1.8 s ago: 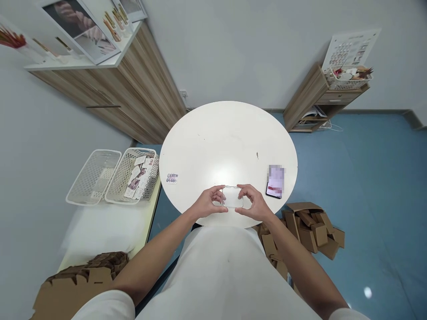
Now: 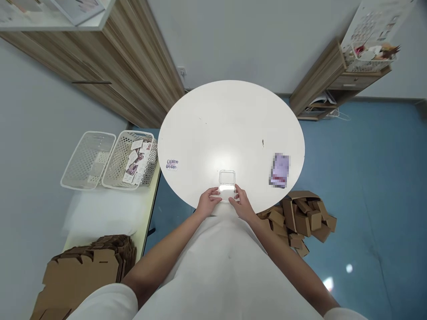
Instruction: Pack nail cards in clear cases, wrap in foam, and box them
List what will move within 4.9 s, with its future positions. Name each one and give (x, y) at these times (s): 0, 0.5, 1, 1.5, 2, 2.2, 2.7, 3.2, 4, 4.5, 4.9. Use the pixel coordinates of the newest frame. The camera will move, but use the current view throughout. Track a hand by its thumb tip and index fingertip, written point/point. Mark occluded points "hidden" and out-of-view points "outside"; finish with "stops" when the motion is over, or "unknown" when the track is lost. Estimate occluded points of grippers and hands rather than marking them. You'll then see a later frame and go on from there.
clear hinged plastic case: (227, 189) (224, 186) (225, 180) (225, 178) stops
purple press-on nail card: (172, 164) (172, 164) (172, 164) (172, 164) (172, 164) (172, 164) (171, 165) (172, 165) (180, 170) (223, 185) (226, 183)
left hand: (222, 198)/(218, 188) (218, 198)/(217, 188) (219, 194)/(218, 184) (219, 192)/(218, 181) (210, 194)/(209, 185) (191, 191)/(190, 182) (169, 173)/(169, 158) (169, 172)/(172, 161) (177, 179)/(178, 164) (217, 194)/(219, 178) (219, 192)/(222, 176)
right hand: (231, 198)/(235, 184) (228, 198)/(234, 186) (228, 197)/(231, 185) (228, 196)/(231, 182) (230, 193)/(234, 183) (212, 188)/(215, 178) (178, 174)/(181, 162) (180, 173)/(182, 161) (186, 178)/(189, 162) (228, 193)/(229, 177) (230, 191)/(230, 177)

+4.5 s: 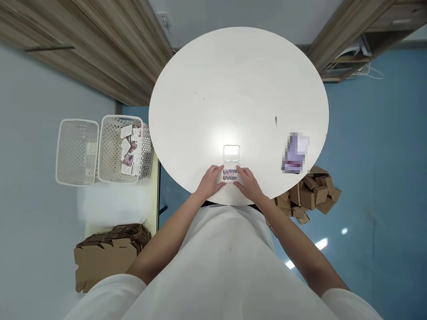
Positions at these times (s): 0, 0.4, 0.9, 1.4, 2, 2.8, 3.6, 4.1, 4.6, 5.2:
clear hinged plastic case: (232, 162) (232, 162) (232, 162) (232, 165) (224, 175) (192, 206) (197, 211) (224, 212) (240, 210) (237, 200)
purple press-on nail card: (230, 175) (233, 172) (232, 170) (232, 171) (225, 180) (190, 212) (197, 213) (224, 214) (240, 211) (237, 201)
left hand: (224, 184)/(225, 167) (226, 181)/(227, 164) (226, 181)/(229, 164) (227, 177)/(222, 167) (217, 179)/(216, 174) (181, 204)/(187, 195) (187, 205)/(191, 197) (211, 207)/(216, 201) (233, 222)/(232, 204) (229, 211)/(226, 193)
right hand: (236, 182)/(236, 166) (237, 179)/(236, 165) (238, 179)/(236, 166) (238, 178)/(240, 163) (230, 182)/(232, 169) (202, 205)/(203, 191) (207, 222)/(210, 203) (235, 223)/(237, 203) (250, 221)/(253, 200) (245, 210)/(249, 194)

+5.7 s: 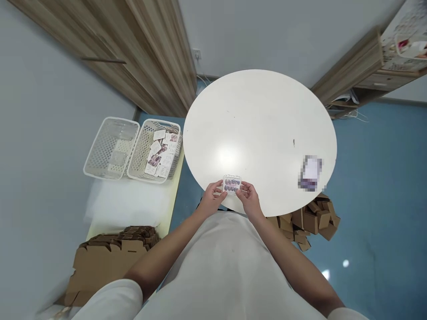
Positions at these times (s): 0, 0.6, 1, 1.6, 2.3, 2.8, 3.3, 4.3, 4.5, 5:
clear hinged plastic case: (232, 184) (196, 152) (196, 147) stops
purple press-on nail card: (232, 185) (196, 152) (196, 147) stops
white foam wrapping sheet: (128, 204) (128, 204) (128, 204) (128, 204) (128, 204) (128, 204) (128, 204) (128, 204) (119, 204) (114, 205)
left hand: (226, 193)/(223, 181) (193, 157)/(191, 151) (195, 155)/(191, 145) (195, 156)/(188, 146) (200, 201)/(194, 191) (182, 237)/(178, 222) (150, 263)/(152, 245) (134, 202)/(141, 202) (131, 201)/(137, 199) (128, 203)/(136, 203)
right hand: (237, 191)/(241, 183) (196, 159)/(206, 152) (197, 155)/(207, 147) (197, 157)/(210, 149) (219, 201)/(219, 189) (197, 224)/(195, 213) (160, 258)/(162, 245) (141, 201)/(139, 194) (140, 204)/(135, 200) (133, 203)/(129, 202)

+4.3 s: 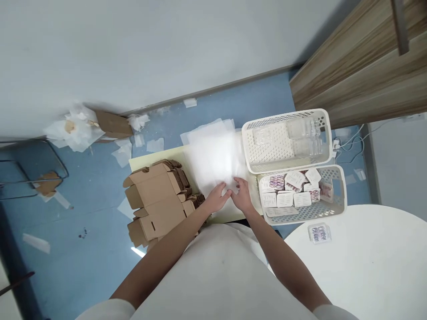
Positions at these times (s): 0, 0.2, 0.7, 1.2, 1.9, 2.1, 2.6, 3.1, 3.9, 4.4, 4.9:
white foam wrapping sheet: (215, 160) (214, 161) (213, 160) (216, 165) (258, 230) (271, 246) (291, 275) (293, 260) (292, 256) (290, 253) (290, 253)
left hand: (231, 191)/(227, 184) (231, 187)/(228, 181) (225, 179)/(227, 185) (226, 192)/(229, 192) (228, 245)/(226, 224) (249, 270)/(250, 246) (290, 295)/(298, 279) (291, 284)/(298, 271) (286, 289)/(296, 282) (308, 242)/(315, 226) (309, 242)/(317, 227)
right hand: (231, 191)/(234, 178) (229, 192)/(227, 180) (230, 190)/(227, 181) (232, 198)/(227, 191) (280, 311)/(286, 287) outside outside (286, 318)/(302, 317) (294, 311)/(307, 306) (305, 259)/(317, 251) (312, 256)/(321, 245)

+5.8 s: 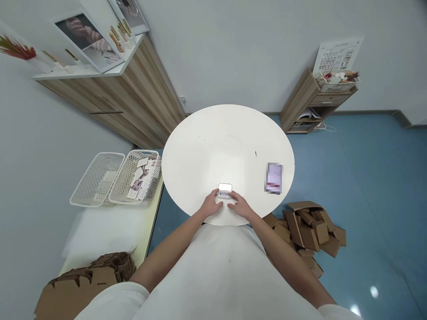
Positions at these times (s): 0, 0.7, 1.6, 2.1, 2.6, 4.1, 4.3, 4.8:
clear hinged plastic case: (225, 191) (226, 189) (225, 189) (224, 189) (226, 205) hidden hidden hidden
left hand: (221, 202)/(220, 190) (221, 203)/(221, 190) (212, 195)/(211, 200) (215, 197)/(222, 193) (221, 211)/(224, 204) (220, 207)/(224, 194) (222, 207)/(224, 198) (211, 195)/(208, 200)
right hand: (229, 205)/(228, 193) (229, 205)/(229, 194) (237, 196)/(235, 197) (233, 198)/(228, 193) (231, 211)/(230, 206) (230, 206)/(227, 195) (230, 208)/(228, 199) (237, 191)/(237, 192)

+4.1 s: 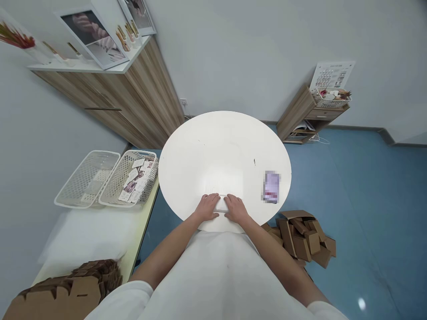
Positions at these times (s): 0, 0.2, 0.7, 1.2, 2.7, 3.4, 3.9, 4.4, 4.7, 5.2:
white foam wrapping sheet: (223, 188) (223, 193) (222, 195) (227, 198) (212, 201) (210, 203) (209, 204) (209, 211) (213, 206) (213, 203)
left hand: (217, 214)/(221, 201) (219, 214)/(221, 204) (208, 201)/(205, 206) (211, 205)/(214, 194) (204, 209)/(202, 205) (204, 215)/(208, 206) (205, 222)/(212, 208) (206, 217)/(211, 214) (207, 210)/(210, 203) (207, 205)/(204, 198)
right hand: (227, 214)/(224, 202) (227, 215)/(225, 206) (235, 198)/(235, 199) (238, 200)/(244, 190) (216, 214)/(217, 205) (212, 213)/(212, 206) (209, 224)/(208, 207) (211, 219)/(211, 218) (215, 204)/(214, 202) (214, 216)/(217, 206)

